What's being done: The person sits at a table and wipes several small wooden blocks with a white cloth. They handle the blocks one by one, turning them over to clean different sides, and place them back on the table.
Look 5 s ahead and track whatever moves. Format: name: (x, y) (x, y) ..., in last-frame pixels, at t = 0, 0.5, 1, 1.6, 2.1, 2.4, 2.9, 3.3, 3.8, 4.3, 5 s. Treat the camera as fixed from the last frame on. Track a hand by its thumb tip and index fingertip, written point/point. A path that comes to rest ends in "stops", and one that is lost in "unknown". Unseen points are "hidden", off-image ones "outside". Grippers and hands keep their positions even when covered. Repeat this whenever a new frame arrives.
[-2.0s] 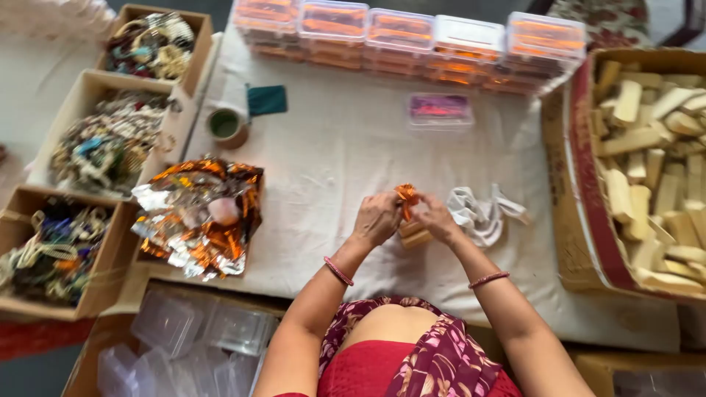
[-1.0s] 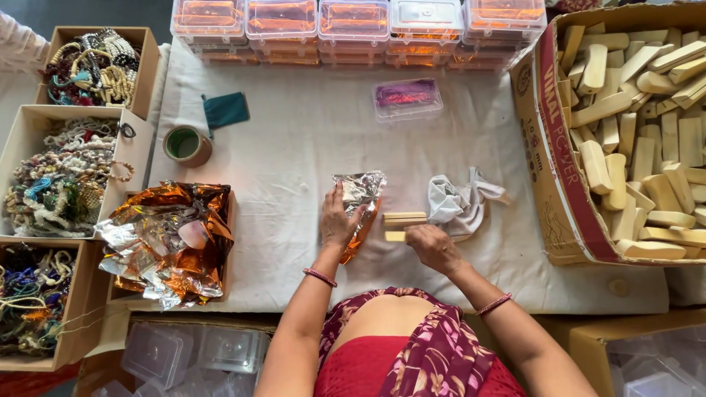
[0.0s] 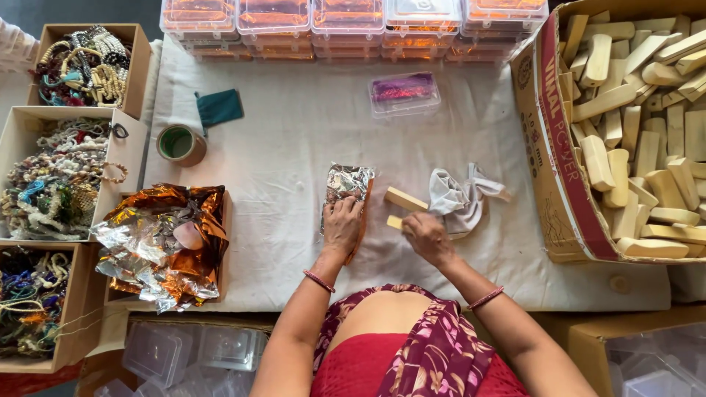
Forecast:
orange and silver foil sheet: (350, 198) (356, 198) (349, 200) (351, 198) (354, 192) (351, 198) (352, 194) (355, 193) (367, 180) (366, 191) (366, 206)
small wooden block: (407, 200) (407, 200) (407, 200) (404, 194) (419, 189) (419, 189) (414, 175) (411, 188) (368, 200) (372, 206) (379, 210)
small wooden block: (397, 223) (385, 240) (391, 201) (394, 202) (398, 197) (391, 213) (410, 181) (405, 193) (362, 202) (372, 214) (379, 216)
left hand: (359, 214)/(361, 203) (363, 222)/(363, 199) (376, 239)/(359, 199) (383, 234)/(359, 196) (385, 228)/(362, 194) (380, 229)/(358, 195) (381, 228)/(359, 194) (382, 227)/(360, 193) (382, 222)/(374, 202) (372, 232)/(349, 178) (375, 228)/(369, 199)
right hand: (401, 238)/(402, 226) (396, 248)/(397, 236) (398, 215)/(399, 206) (404, 213)/(412, 192) (403, 209)/(406, 202) (406, 217)/(407, 212) (422, 184)/(423, 177) (409, 205)/(416, 185) (364, 211)/(364, 189) (381, 222)/(373, 201) (386, 227)/(388, 199)

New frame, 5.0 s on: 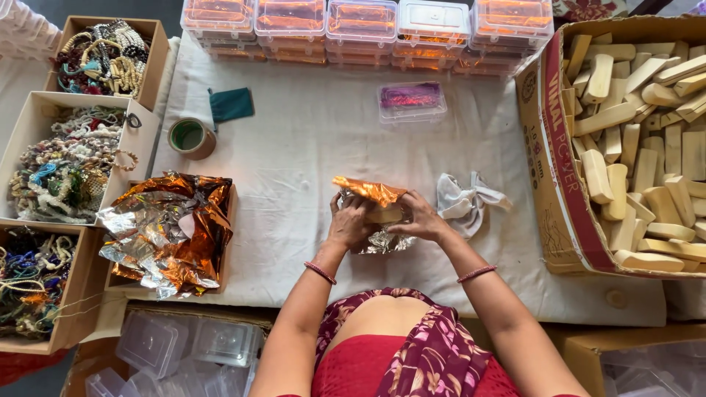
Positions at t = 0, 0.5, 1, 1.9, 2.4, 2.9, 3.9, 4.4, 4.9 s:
orange and silver foil sheet: (372, 207) (371, 206) (373, 205) (373, 195) (370, 199) (372, 186) (377, 189) (377, 186) (375, 200)
left hand: (379, 229)/(375, 201) (380, 230)/(371, 202) (382, 233)/(372, 196) (372, 208)/(369, 205) (363, 209)/(364, 204) (385, 226)/(377, 217) (383, 228)/(383, 208) (384, 226)/(381, 205) (381, 224)/(380, 203)
right hand: (390, 229)/(394, 202) (392, 242)/(393, 205) (396, 247)/(393, 217) (406, 204)/(406, 197) (388, 224)/(385, 211) (390, 224)/(383, 209) (386, 158)/(391, 151) (396, 155)/(396, 139) (388, 219)/(383, 203)

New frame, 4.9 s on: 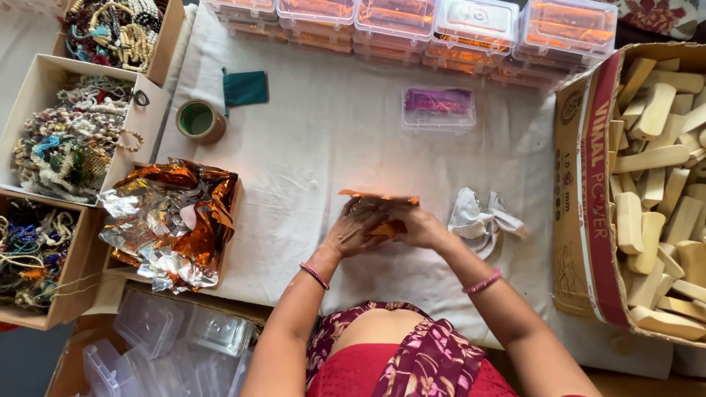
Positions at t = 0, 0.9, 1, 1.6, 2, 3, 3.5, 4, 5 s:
orange and silver foil sheet: (382, 213) (383, 198) (382, 199) (388, 214) (392, 223) (387, 232) (394, 236) (395, 237) (427, 133)
clear plastic box with purple packet: (438, 109) (438, 109) (438, 109) (438, 109) (438, 109) (438, 109) (438, 109) (438, 109) (440, 94)
left hand: (385, 238)/(387, 216) (381, 221)/(378, 204) (381, 221)/(379, 204) (382, 244)/(383, 209) (373, 232)/(378, 229) (371, 228)/(380, 215) (385, 230)/(385, 225) (391, 224)/(388, 219) (414, 86)/(414, 78)
right hand: (394, 234)/(391, 217) (392, 236)/(389, 216) (397, 228)/(390, 211) (393, 233)/(394, 219) (393, 206)/(395, 173) (403, 232)/(398, 226) (415, 232)/(405, 224) (416, 245)/(412, 227) (446, 150)/(447, 131)

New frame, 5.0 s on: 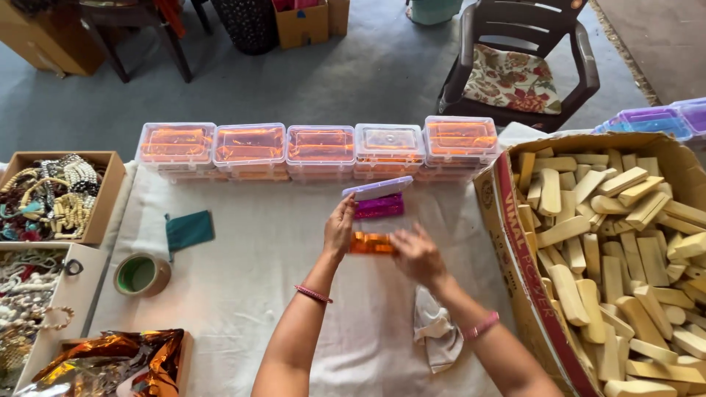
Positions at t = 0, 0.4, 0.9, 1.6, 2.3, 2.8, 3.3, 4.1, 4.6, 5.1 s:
orange and silver foil sheet: (373, 243) (377, 219) (367, 223) (334, 271) (391, 147) (411, 148) stops
clear plastic box with purple packet: (377, 204) (380, 210) (372, 215) (331, 263) (393, 138) (408, 140) stops
small wooden block: hidden hidden hidden hidden hidden hidden hidden hidden (508, 272) (388, 308)
small wooden block: hidden hidden hidden hidden hidden hidden hidden hidden (604, 322) (401, 370)
left hand: (352, 202)/(352, 193) (363, 221)/(363, 216) (345, 254)/(345, 238) (335, 275)/(336, 271) (355, 293)/(343, 271) (358, 292)/(345, 270) (352, 294)/(346, 276) (343, 314)/(334, 301) (367, 329)/(353, 308) (346, 324)/(336, 309)
right hand: (395, 253)/(391, 236) (392, 225)/(381, 211) (372, 233)/(380, 203) (349, 282)/(342, 268) (406, 159)/(395, 148) (403, 171)/(398, 150) (532, 302)/(538, 290) (596, 256)/(615, 246) (503, 276)/(496, 264) (378, 333)/(383, 296)

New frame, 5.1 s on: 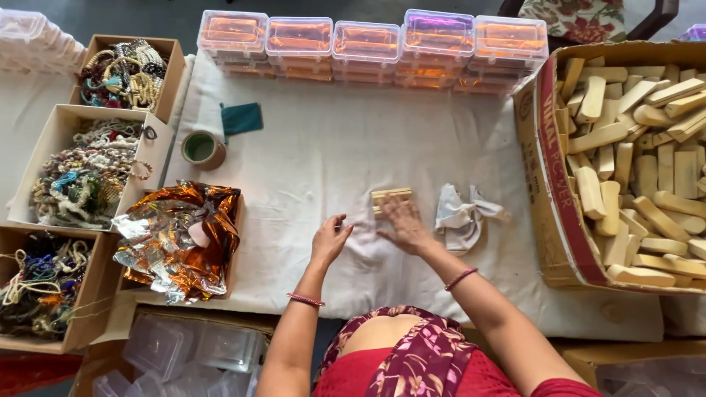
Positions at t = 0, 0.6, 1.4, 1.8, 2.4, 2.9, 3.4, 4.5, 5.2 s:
white cloth: (466, 216) (405, 227) (393, 204) (368, 214) (350, 228) (359, 220) (355, 219) (387, 212) (408, 217)
small wooden block: (388, 208) (373, 221) (376, 224) (358, 228) (347, 240) hidden hidden (375, 242) (398, 227)
small wooden block: (392, 195) (360, 215) stops
left hand: (352, 225)/(343, 215) (371, 235)/(372, 216) (370, 224)/(375, 215) (348, 219)/(360, 216) (351, 224)/(361, 215) (352, 219)/(362, 215) (356, 226)/(365, 223) (372, 227)/(380, 234) (366, 220)/(365, 200)
right hand: (380, 231)/(383, 198) (412, 236)/(403, 228) (398, 185)/(397, 189) (374, 229)/(373, 218) (355, 232)/(357, 224) (350, 233)/(353, 214) (357, 224)/(358, 207) (395, 203)/(388, 207) (415, 195)/(415, 190)

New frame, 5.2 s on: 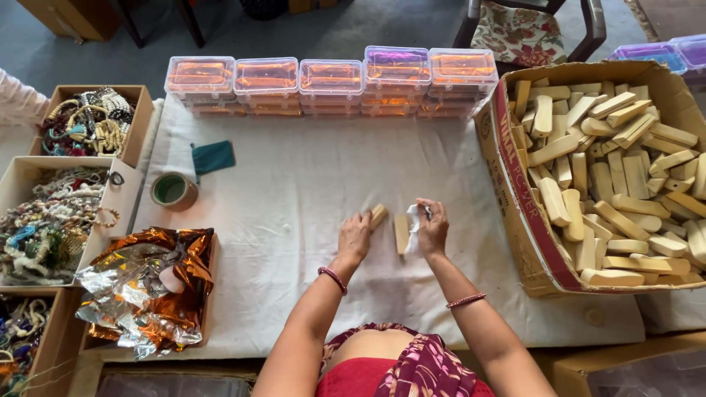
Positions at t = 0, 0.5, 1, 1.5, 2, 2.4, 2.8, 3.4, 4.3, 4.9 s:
white cloth: (415, 225) (392, 217) (404, 209) (397, 212) (379, 223) (386, 213) (384, 210) (392, 225) (394, 206) (398, 216)
small wooden block: (376, 217) (375, 234) (373, 254) (379, 260) (363, 260) (368, 266) (372, 264) (379, 244) (384, 256) (370, 258)
left hand: (371, 229)/(370, 208) (388, 236)/(396, 227) (372, 232)/(380, 229) (372, 232)/(382, 227) (362, 226)/(371, 227) (366, 230)/(376, 233) (364, 228)/(378, 230) (378, 227)/(378, 217) (382, 233)/(387, 226) (373, 222)/(381, 210)
right hand: (422, 203)/(421, 198) (398, 202)/(401, 196) (420, 188)/(410, 190) (404, 203)/(403, 204) (386, 225)/(388, 215) (384, 215)/(387, 212) (381, 222)/(382, 213) (396, 213)/(387, 212) (398, 205)/(397, 191) (393, 225)/(393, 211)

